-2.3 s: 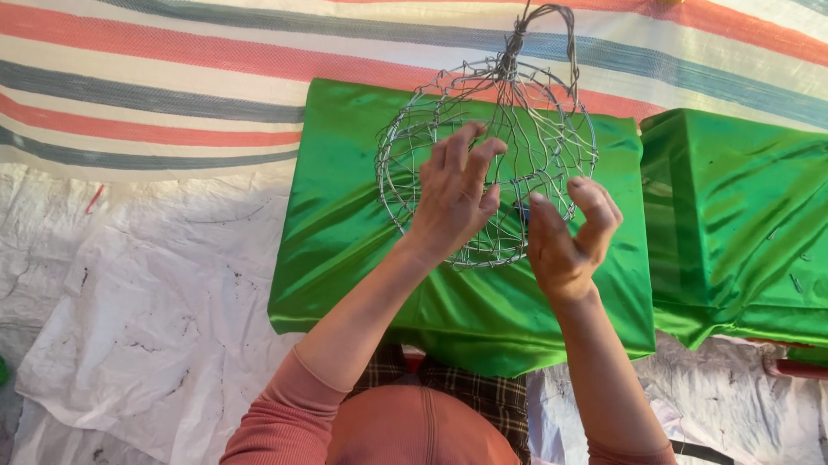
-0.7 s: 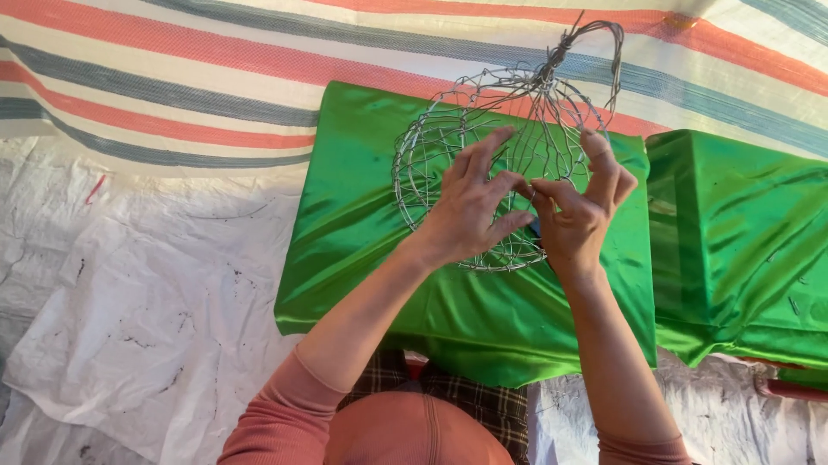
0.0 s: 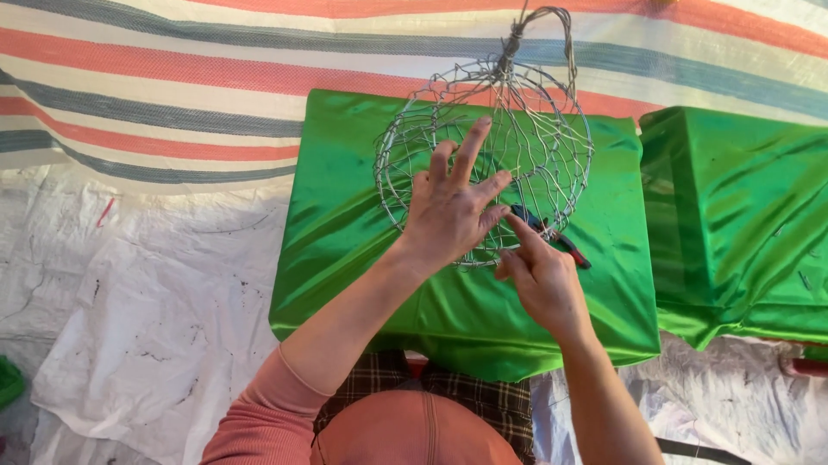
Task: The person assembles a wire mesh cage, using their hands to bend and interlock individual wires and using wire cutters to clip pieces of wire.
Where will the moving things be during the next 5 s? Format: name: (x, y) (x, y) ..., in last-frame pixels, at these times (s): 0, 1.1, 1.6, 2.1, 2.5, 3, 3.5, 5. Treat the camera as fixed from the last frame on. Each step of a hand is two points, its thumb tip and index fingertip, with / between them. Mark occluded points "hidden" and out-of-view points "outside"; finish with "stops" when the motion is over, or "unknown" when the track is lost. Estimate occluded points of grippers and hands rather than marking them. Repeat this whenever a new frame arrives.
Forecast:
left hand: (510, 206)/(504, 180) (498, 199)/(496, 187) (497, 197)/(493, 178) (495, 207)/(486, 167) (489, 209)/(489, 134) (489, 215)/(492, 139) (491, 217)/(496, 156) (492, 215)/(491, 162)
right hand: (505, 255)/(505, 216) (480, 230)/(497, 207) (504, 226)/(503, 239) (535, 210)/(530, 179) (497, 206)/(515, 161) (495, 165)/(509, 176) (500, 179)/(516, 174) (504, 172)/(507, 166)

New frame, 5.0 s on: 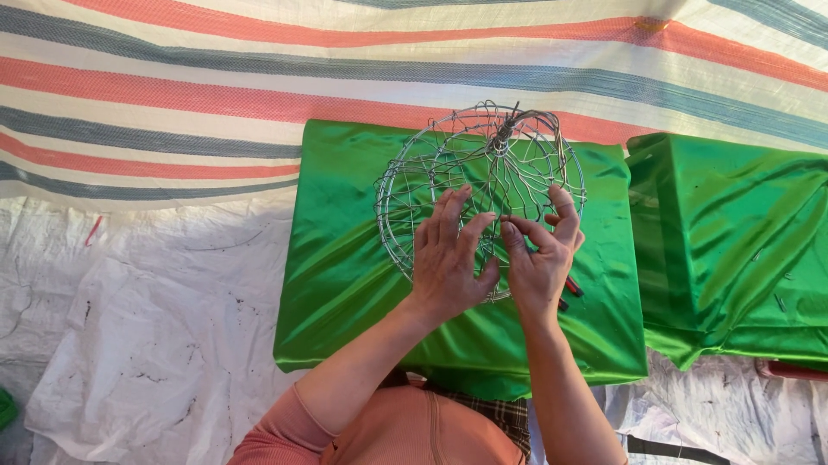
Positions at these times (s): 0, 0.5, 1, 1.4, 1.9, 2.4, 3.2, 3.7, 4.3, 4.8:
wire mesh cage with hook: (481, 198) (480, 198) (481, 206) (484, 206) (483, 204) (488, 204) (487, 204) (478, 204) (485, 181) (475, 174)
left hand: (491, 260)/(491, 215) (493, 258)/(493, 215) (503, 213)/(487, 177) (499, 179)/(493, 174) (460, 282)/(433, 245) (508, 279)/(535, 278) (510, 284)/(506, 286) (496, 271)/(490, 271) (458, 188)/(454, 168) (425, 277)/(415, 260)
right hand: (504, 223)/(506, 216) (504, 218)/(512, 219) (502, 219)/(508, 222) (523, 241)/(530, 224) (540, 298)/(555, 284) (491, 300)/(513, 290) (482, 289)/(498, 293) (504, 292)/(532, 274) (522, 212)/(536, 208) (525, 203)/(539, 199)

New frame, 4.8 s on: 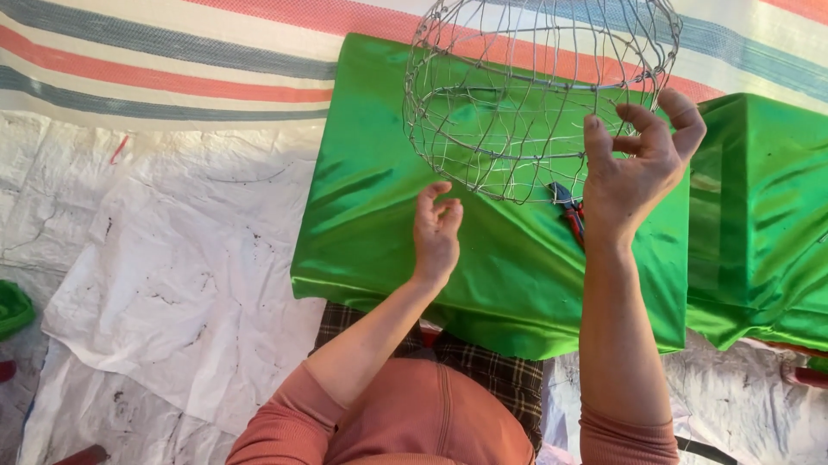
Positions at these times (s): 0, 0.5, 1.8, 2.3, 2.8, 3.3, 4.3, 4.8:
wire mesh cage with hook: (541, 80) (553, 61) (558, 85) (538, 129) (529, 146) (524, 144) stops
left hand: (461, 207)/(452, 188) (493, 157)/(497, 156) (487, 181)/(486, 161) (479, 237)/(475, 234) (477, 258)/(483, 242) (493, 253)/(489, 242) (501, 259)/(496, 255) (505, 256)/(499, 243)
right hand: (594, 119)/(613, 114) (559, 157)/(585, 137) (498, 191)/(517, 198) (478, 240)/(482, 233) (505, 277)/(507, 271) (496, 258)/(498, 238) (497, 244)/(511, 250) (539, 255)/(544, 247)

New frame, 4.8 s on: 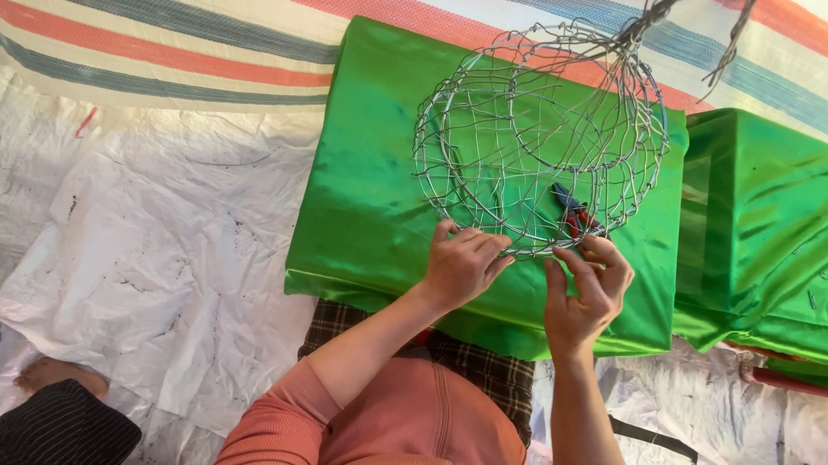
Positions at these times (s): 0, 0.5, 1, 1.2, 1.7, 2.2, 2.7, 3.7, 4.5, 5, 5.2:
wire mesh cage with hook: (543, 139) (547, 141) (550, 141) (550, 142) (549, 144) (547, 142) (549, 139) (556, 123) (574, 82) (577, 72) (580, 73)
left hand: (512, 256)/(507, 243) (573, 232)/(558, 172) (539, 228)/(549, 176) (539, 229)/(548, 177) (540, 231)/(548, 175) (553, 235)/(544, 175) (548, 222)/(531, 157) (593, 205)/(584, 104) (657, 32)/(584, 39) (657, 16)/outside (649, 11)/outside
right hand: (549, 257)/(555, 249) (543, 251)/(546, 256) (512, 273)/(509, 258) (522, 261)/(497, 268) (533, 250)/(512, 260) (531, 257)/(505, 273) (522, 279)/(535, 266) (504, 263)/(550, 257) (578, 224)/(617, 211) (558, 187)/(570, 177) (569, 186)/(576, 175)

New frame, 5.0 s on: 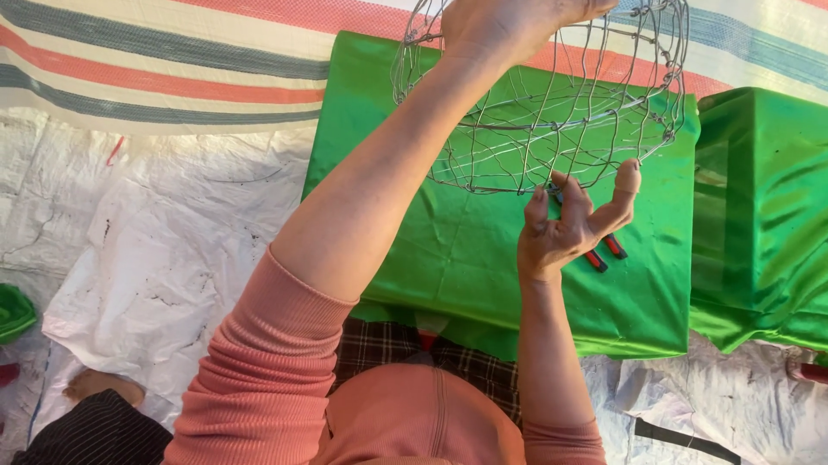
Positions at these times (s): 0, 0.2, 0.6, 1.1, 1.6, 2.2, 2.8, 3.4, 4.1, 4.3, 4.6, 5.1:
wire mesh cage with hook: (541, 67) (544, 68) (542, 72) (538, 79) (537, 74) (535, 46) (540, 39) (543, 41) (539, 45) (537, 41) (543, 41) (539, 54)
left hand: (609, 3)/outside outside (535, 154)/(517, 110) (509, 207)/(511, 187) (513, 194)/(505, 190) (516, 154)/(507, 152) (522, 143)/(511, 142) (524, 148)/(515, 145) (520, 152)/(505, 149) (519, 143)/(510, 147) (520, 143)/(510, 143) (503, 165)/(501, 152)
right hand: (535, 186)/(550, 175) (548, 185)/(558, 172) (524, 191)/(543, 181) (542, 193)/(546, 183) (560, 218)/(574, 209) (496, 169)/(587, 116) (508, 143)/(581, 120) (528, 156)/(591, 140) (528, 159)/(589, 141) (544, 162)/(577, 162) (516, 158)/(528, 156) (559, 166)/(590, 154)

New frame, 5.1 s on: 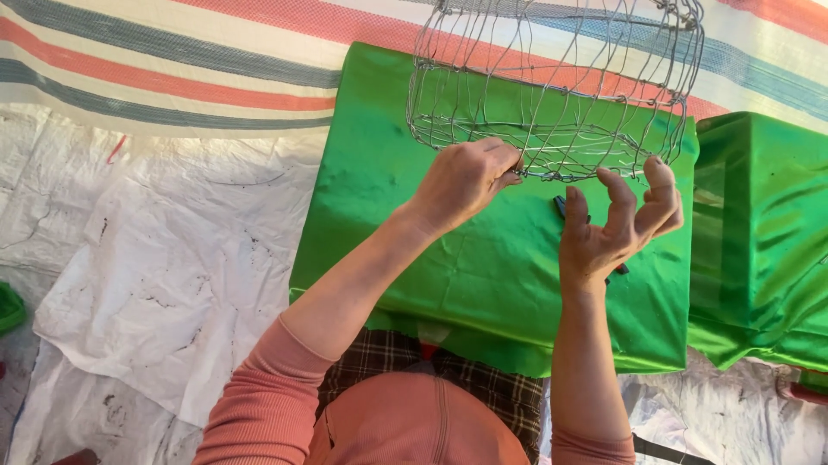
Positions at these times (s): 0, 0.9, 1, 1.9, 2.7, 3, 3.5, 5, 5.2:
wire mesh cage with hook: (555, 75) (559, 84) (553, 84) (533, 152) (525, 175) (531, 177) stops
red-handled wire cutters: (587, 238) (587, 238) (587, 238) (587, 238) (587, 240) (625, 281) (560, 393) (500, 336) (501, 338)
left hand: (515, 179)/(513, 166) (526, 193)/(533, 160) (523, 188)/(533, 162) (481, 282)/(487, 262) (484, 307)/(482, 283) (478, 296)/(484, 278) (482, 303)/(489, 282) stops
right hand: (571, 182)/(601, 172) (543, 195)/(596, 174) (519, 174)/(569, 157) (480, 278)/(502, 267) (595, 276)/(610, 271) (650, 308)/(636, 306) (555, 423)/(540, 381) (524, 352)/(506, 360) (521, 354)/(508, 371)

